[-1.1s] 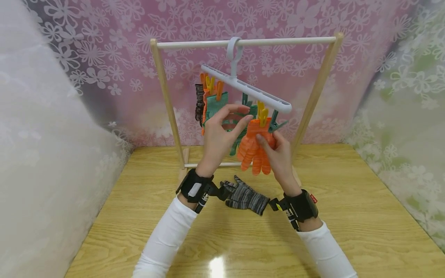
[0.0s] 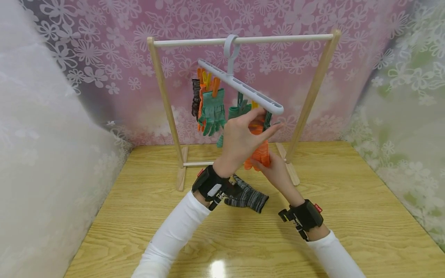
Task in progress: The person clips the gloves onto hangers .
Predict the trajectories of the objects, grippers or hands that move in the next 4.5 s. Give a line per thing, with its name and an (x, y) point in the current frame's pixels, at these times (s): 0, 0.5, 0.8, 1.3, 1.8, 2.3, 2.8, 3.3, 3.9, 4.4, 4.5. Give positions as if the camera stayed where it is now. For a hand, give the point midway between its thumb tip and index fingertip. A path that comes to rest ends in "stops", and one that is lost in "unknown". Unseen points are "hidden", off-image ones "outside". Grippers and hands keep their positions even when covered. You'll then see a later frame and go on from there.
gray-black striped glove: (246, 196) (246, 196) (244, 198) (245, 198) (242, 193) (244, 188) (254, 183) (255, 176) (254, 168) (258, 163) (258, 164)
left hand: (279, 122) (275, 125) (273, 126) (270, 127) (270, 127) (270, 128) (270, 129) (270, 129) (270, 129) (268, 126) (267, 126)
right hand: (255, 158) (258, 191) (260, 202) (262, 207) (261, 199) (262, 188) (265, 171) (266, 160) (266, 151) (271, 147) (271, 147)

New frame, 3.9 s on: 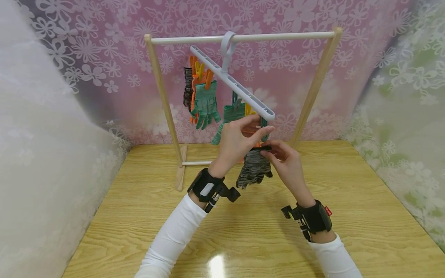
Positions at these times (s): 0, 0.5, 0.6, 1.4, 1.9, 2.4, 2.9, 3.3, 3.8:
gray-black striped glove: (255, 166) (259, 161) (259, 162) (261, 160) (261, 160) (262, 158) (265, 154) (274, 147) (283, 137)
left hand: (271, 127) (268, 124) (267, 123) (265, 121) (265, 121) (266, 124) (268, 125) (273, 131) (272, 138)
right hand: (266, 149) (271, 145) (271, 145) (271, 140) (270, 136) (272, 132) (277, 130) (288, 125) (298, 122)

